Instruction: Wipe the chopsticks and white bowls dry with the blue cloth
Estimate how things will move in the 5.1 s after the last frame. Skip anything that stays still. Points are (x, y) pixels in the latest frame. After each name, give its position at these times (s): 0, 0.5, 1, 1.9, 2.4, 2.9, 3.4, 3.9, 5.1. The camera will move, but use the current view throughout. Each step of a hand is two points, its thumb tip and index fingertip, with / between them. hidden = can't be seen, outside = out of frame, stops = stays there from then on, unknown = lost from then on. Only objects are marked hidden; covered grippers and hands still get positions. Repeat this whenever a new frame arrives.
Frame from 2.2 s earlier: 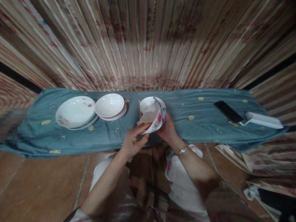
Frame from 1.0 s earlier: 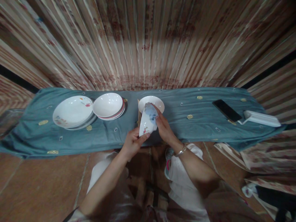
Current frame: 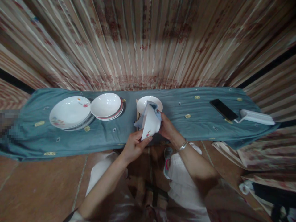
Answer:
white bowl with red flowers: (151, 122) (149, 120) (143, 126) (144, 123) (149, 126) (152, 122) (150, 121) (143, 130) (137, 115)
blue cloth: (156, 112) (159, 118) (146, 115) (147, 118) (150, 114) (158, 111) (159, 116) (143, 120) hidden
left hand: (152, 137)/(151, 141) (152, 137)/(157, 127) (149, 129)/(147, 125) (151, 132)/(149, 131) (154, 137)/(153, 137) (154, 138)/(155, 140) (155, 139)/(154, 123) (150, 135)/(145, 137) (143, 128)/(141, 131)
right hand: (156, 109)/(148, 113) (157, 112)/(147, 119) (149, 120)/(146, 110) (149, 124)/(146, 108) (153, 120)/(150, 106) (158, 110)/(152, 113) (156, 110)/(150, 113) (147, 127)/(144, 111) unknown

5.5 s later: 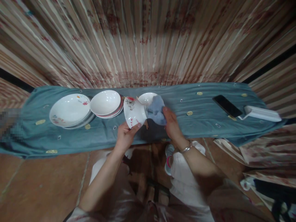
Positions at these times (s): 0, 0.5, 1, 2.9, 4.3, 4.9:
white bowl with red flowers: (134, 113) (132, 114) (132, 113) (145, 113) (150, 101) (150, 101)
blue cloth: (156, 111) (150, 116) (143, 118) (154, 132) (164, 116) (164, 117)
left hand: (141, 124)/(141, 124) (141, 123)/(139, 120) (142, 124)/(141, 122) (148, 129)/(153, 124) (153, 112)/(155, 111) (155, 112)/(157, 111)
right hand: (162, 108)/(157, 108) (157, 115)/(149, 112) (149, 127)/(143, 111) (152, 117)/(154, 126) (169, 106)/(167, 111) (168, 108)/(166, 111)

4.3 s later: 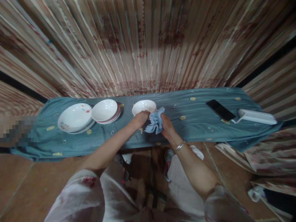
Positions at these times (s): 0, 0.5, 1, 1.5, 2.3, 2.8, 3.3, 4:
blue cloth: (155, 121) (155, 122) (154, 124) (148, 131) (125, 117) (120, 112) (120, 112) (131, 123)
white bowl: (105, 110) (105, 110) (105, 110) (105, 110) (105, 110) (105, 112) (105, 111) (112, 115)
left hand: (147, 117)/(149, 117) (149, 118)/(152, 117) (148, 121)/(151, 115) (124, 122)/(115, 110) unknown
right hand: (159, 112)/(158, 116) (159, 113)/(157, 117) (156, 115)/(154, 118) (146, 122)/(146, 127) (122, 109)/(124, 115) (116, 112)/(121, 113) (117, 111)/(121, 114) (127, 122)/(132, 127)

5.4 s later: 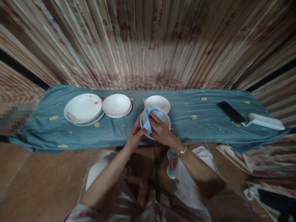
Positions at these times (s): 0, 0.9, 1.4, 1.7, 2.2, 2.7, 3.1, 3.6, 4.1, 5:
blue cloth: (148, 120) (145, 131) (148, 117) (150, 120) (144, 128) (149, 119) (151, 118) (154, 121) stops
white bowl: (155, 123) (150, 121) (151, 126) (147, 122) (151, 123) (153, 129) (145, 120) (145, 121) (146, 119) (149, 123)
left hand: (147, 130)/(142, 114) (142, 130)/(137, 114) (144, 131)/(138, 115) (142, 130)/(135, 114) (142, 129)/(138, 114) (146, 134)/(142, 117) (139, 130)/(132, 112) (137, 129)/(132, 112) (134, 128)/(130, 111) (141, 133)/(144, 126)
right hand: (149, 129)/(142, 117) (144, 131)/(141, 130) (153, 125)/(147, 116) (149, 126)/(149, 127) (144, 135)/(136, 120) (152, 117)/(150, 108) (157, 117)/(159, 116) (156, 119)/(158, 122) (157, 117)/(157, 121) (160, 117)/(159, 120)

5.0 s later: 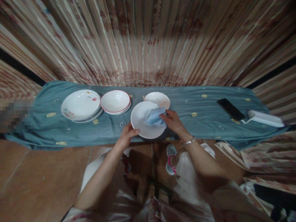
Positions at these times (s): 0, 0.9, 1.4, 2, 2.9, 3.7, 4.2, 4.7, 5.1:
blue cloth: (155, 117) (154, 116) (155, 116) (154, 116) hidden (157, 117) (150, 122) (158, 121) (154, 122)
white bowl: (148, 120) (146, 115) (148, 116) (146, 114) (147, 115) (155, 129) (159, 135) (151, 127) (155, 133)
left hand: (140, 130)/(143, 122) (141, 129)/(139, 116) (137, 124)/(139, 114) (142, 128)/(137, 113) (144, 128)/(136, 111) (143, 132)/(148, 122) (147, 133)/(152, 129) (141, 130)/(144, 121) (143, 132)/(148, 125)

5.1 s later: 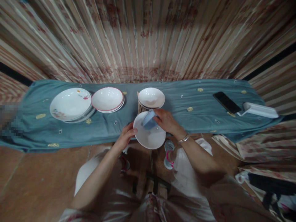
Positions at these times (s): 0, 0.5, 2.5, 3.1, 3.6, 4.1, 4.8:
blue cloth: (148, 119) (141, 115) (138, 134) (137, 128) (132, 125) (136, 122) (133, 122)
white bowl: (149, 130) (151, 131) (142, 118) (134, 119) (135, 113) (128, 118) (133, 110)
right hand: (153, 117)/(150, 115) (145, 121)/(139, 109) (139, 139)/(132, 134) (142, 136)/(136, 134) (139, 133)/(131, 130) (142, 131)/(135, 129) (139, 127)/(133, 124)

